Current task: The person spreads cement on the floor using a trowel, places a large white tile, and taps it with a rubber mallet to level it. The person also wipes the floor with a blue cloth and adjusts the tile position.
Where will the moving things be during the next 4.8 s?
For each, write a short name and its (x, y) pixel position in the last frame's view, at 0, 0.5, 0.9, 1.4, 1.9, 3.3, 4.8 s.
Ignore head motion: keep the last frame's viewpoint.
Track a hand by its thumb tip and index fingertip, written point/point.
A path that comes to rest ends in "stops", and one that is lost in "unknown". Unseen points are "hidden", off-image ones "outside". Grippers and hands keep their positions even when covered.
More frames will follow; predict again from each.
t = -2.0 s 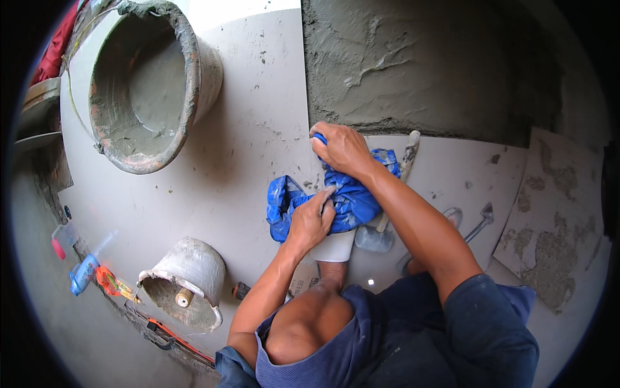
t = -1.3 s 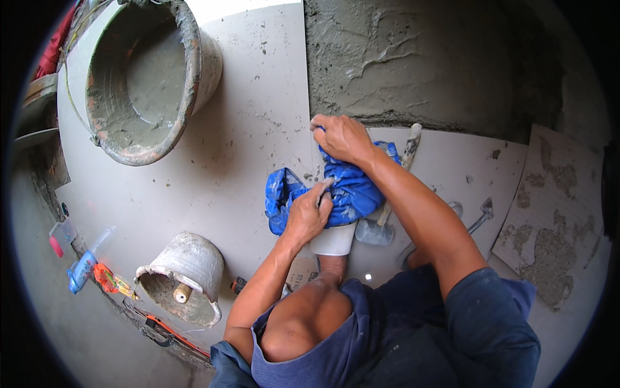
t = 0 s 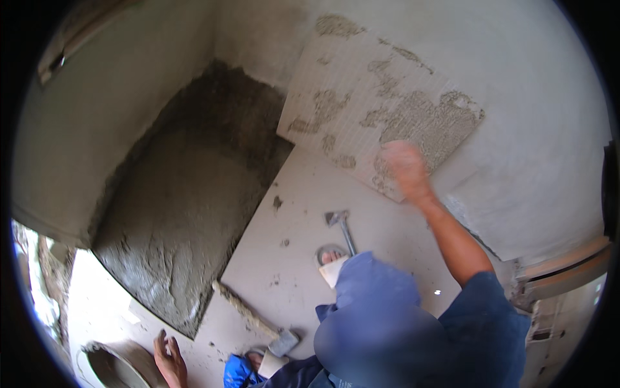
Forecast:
large white tile: (378, 107) (367, 124) (356, 123) (326, 159) (309, 206) (232, 202) (195, 233)
left hand: (173, 339)/(164, 333) (279, 21)/(258, 29) (296, 11)/(283, 22) (253, 39)/(261, 47) (231, 106)/(229, 104) (161, 338)/(178, 330) (145, 327)/(164, 324)
right hand: (394, 164)/(390, 160) (477, 148)/(469, 151) (484, 161)/(472, 161) (468, 190)/(450, 202) (432, 236)/(431, 252) (333, 141)/(344, 147) (233, 151)/(245, 149)

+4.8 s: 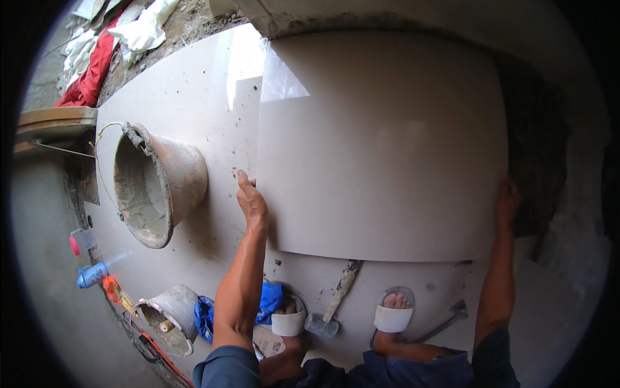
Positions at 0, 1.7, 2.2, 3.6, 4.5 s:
large white tile: (383, 145) (381, 160) (379, 161) (380, 169) (392, 175)
rubber mallet: (334, 303) (334, 303) (342, 308) (346, 316) (346, 316)
left hand: (239, 172)/(261, 184) (247, 170)/(256, 184) (364, 305)/(353, 294) (267, 223)/(262, 224) (291, 202)/(259, 189)
right hand: (504, 174)/(505, 180) (499, 165)/(498, 172) (499, 159)/(501, 160) (488, 163)/(498, 170) (453, 192)/(467, 180)

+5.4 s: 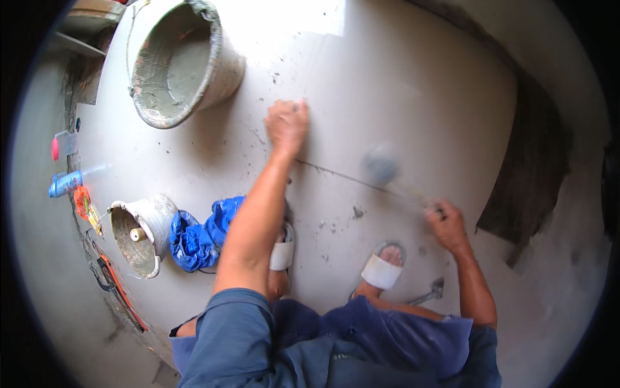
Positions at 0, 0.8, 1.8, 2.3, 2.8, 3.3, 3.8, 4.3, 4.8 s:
large white tile: (407, 107) (394, 129) (394, 129) (394, 129) (394, 129) (394, 129) (404, 132) stops
rubber mallet: (400, 184) (486, 202) (435, 148) (382, 161) (379, 159) (332, 253) stops
left hand: (306, 104)/(294, 109) (382, 6)/outside unknown
right hand: (427, 209)/(431, 206) (474, 244)/(473, 242) (438, 207)/(443, 202) (398, 214)/(409, 204) (408, 202)/(416, 196) (380, 244)/(390, 229) (479, 207)/(483, 210) (486, 198)/(485, 211) (494, 201)/(492, 214)

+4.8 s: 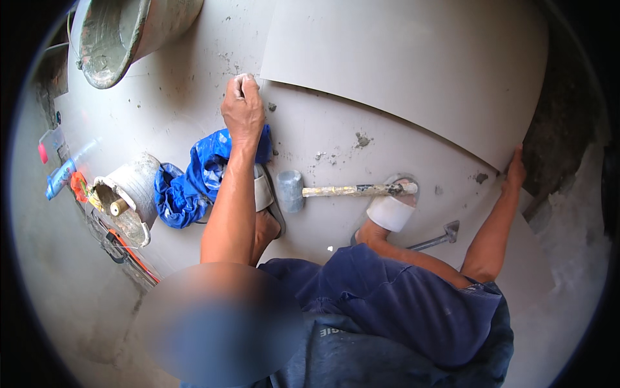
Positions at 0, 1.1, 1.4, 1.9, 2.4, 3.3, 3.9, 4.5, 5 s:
left hand: (247, 78)/(250, 80) (333, 106)/(307, 97) (296, 106)/(288, 102) (343, 120)/(325, 118) (248, 49)/(247, 48) (318, 108)/(304, 95) (265, 76)/(261, 73) (275, 38)/(265, 47) (273, 42)/(262, 46)

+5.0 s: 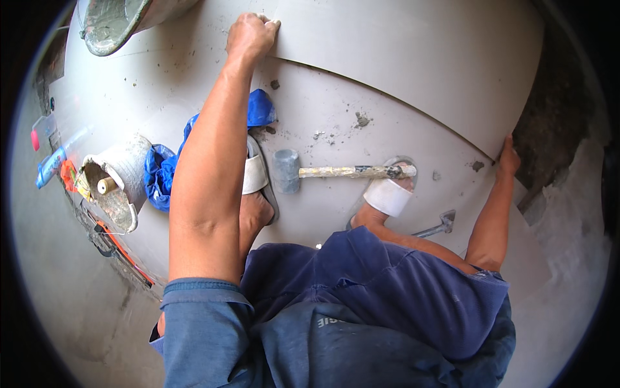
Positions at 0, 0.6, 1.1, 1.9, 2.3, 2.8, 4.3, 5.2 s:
large white tile: (409, 48) (407, 50) (409, 50) (415, 51) (416, 53) (419, 27) (427, 27) (427, 27)
rubber mallet: (330, 172) (330, 172) (330, 172) (330, 172) (330, 172) (330, 172) outside (429, 71)
left hand: (277, 23)/(265, 27) (279, 22)/(266, 26) (280, 18)/(268, 23) (279, 22)/(271, 24) (300, 51)/(283, 35) (377, 40)/(349, 3) outside (330, 30)/outside
right hand: (507, 133)/(504, 145) (504, 130)/(503, 144) (502, 129)/(503, 144) (498, 132)/(501, 146) (497, 132)/(498, 145) (493, 133)/(497, 142) (460, 20)/(444, 35) (421, 113)/(431, 105)

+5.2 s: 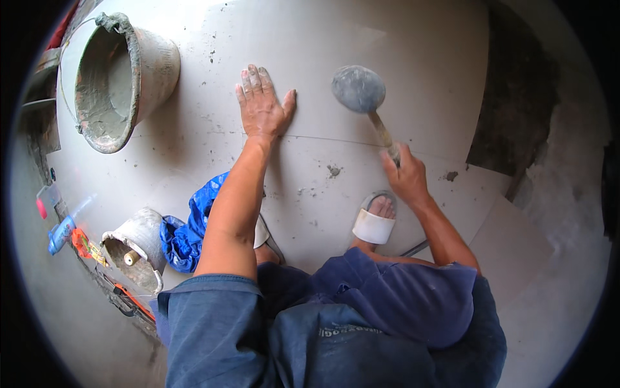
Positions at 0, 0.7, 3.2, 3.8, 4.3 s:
rubber mallet: (375, 118) (395, 148) outside outside (356, 20)
left hand: (291, 92)/(258, 69) (321, 128)/(300, 97) (307, 36)/(266, 24) unknown
right hand: (381, 151)/(390, 140) (391, 178)/(399, 181) (331, 2)/(345, 8) (357, 35)/(372, 42) (359, 61)/(374, 63)

